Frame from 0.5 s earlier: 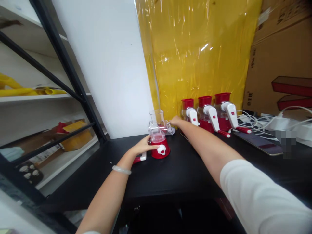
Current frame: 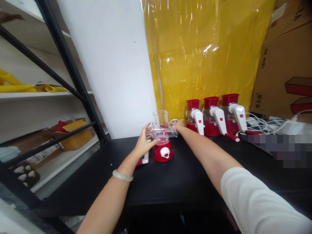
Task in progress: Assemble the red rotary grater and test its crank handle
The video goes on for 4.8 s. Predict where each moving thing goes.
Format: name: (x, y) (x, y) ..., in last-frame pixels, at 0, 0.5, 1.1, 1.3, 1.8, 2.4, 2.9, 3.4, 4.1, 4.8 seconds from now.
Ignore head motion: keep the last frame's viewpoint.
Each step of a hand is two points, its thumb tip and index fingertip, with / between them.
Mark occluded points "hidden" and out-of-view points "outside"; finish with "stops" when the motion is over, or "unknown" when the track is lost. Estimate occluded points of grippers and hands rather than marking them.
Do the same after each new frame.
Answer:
metal grating drum: (175, 125) (184, 119) (172, 129) (170, 131) (166, 130) (163, 131) (163, 131) (166, 131) stops
white crank handle with red grip: (145, 159) (145, 159) (145, 159) (145, 159) (145, 159) (145, 159) (146, 156) (146, 129) (148, 132) (151, 133)
left hand: (159, 140)/(150, 124) (157, 138)/(148, 124) (157, 139)/(147, 129) (157, 139)/(148, 129) (158, 139)/(147, 126) (159, 144)/(149, 126) (152, 155)/(146, 152) (148, 136)/(144, 130) (149, 137)/(146, 127) (153, 136)/(149, 130)
right hand: (170, 123)/(178, 120) (183, 115)/(187, 113) (180, 122)/(175, 125) (177, 126)/(175, 127) (175, 126)/(174, 129) (172, 129)/(170, 131) (169, 135)/(166, 130) (171, 135)/(169, 131) (172, 134)/(172, 132) (172, 134)/(172, 133)

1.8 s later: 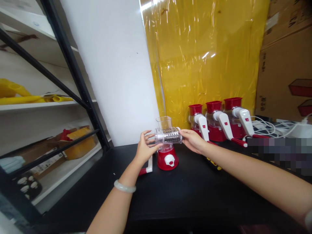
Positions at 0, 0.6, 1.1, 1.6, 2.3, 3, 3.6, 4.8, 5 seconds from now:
white crank handle with red grip: (149, 166) (149, 166) (150, 163) (150, 135) (151, 138) (154, 139) (152, 138) (156, 138) (155, 139)
left hand: (162, 145)/(151, 132) (164, 150)/(153, 131) (157, 162)/(150, 158) (152, 141)/(148, 136) (152, 142)/(149, 133) (157, 141)/(153, 135) (154, 139)/(149, 131) (156, 141)/(152, 128) (156, 142)/(151, 131)
right hand: (179, 131)/(178, 134) (177, 135)/(174, 136) (174, 140)/(170, 135) (176, 140)/(173, 137) stops

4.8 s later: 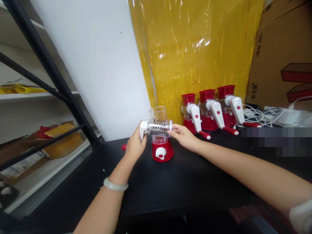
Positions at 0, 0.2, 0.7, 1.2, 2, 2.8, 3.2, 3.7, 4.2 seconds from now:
white crank handle with red grip: (142, 132) (142, 132) (142, 132) (141, 131) (143, 135) (142, 140) (138, 133) (138, 124) (141, 142)
left hand: (146, 134)/(141, 121) (146, 135)/(141, 124) (146, 135)/(141, 121) (146, 135)/(141, 122) (148, 136)/(145, 125) (144, 157)/(141, 140) (129, 138)/(126, 137) (131, 117)/(127, 119) (131, 161)/(126, 162)
right hand: (166, 132)/(165, 130) (166, 132)/(165, 130) (166, 132)/(167, 132) (167, 130)/(166, 132) (167, 130)/(165, 131) (170, 131)/(174, 131) stops

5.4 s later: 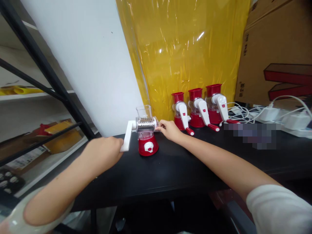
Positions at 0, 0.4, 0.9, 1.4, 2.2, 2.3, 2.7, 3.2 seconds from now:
white crank handle with red grip: (128, 136) (131, 112) (126, 115) (128, 135) (125, 114) (124, 114) (124, 127) hidden
left hand: (121, 151)/(116, 152) (125, 102)/(123, 102) (122, 106)/(123, 104) (124, 147)/(121, 145) (117, 103)/(119, 97) (114, 103)/(116, 97) (116, 130)/(119, 130) unknown

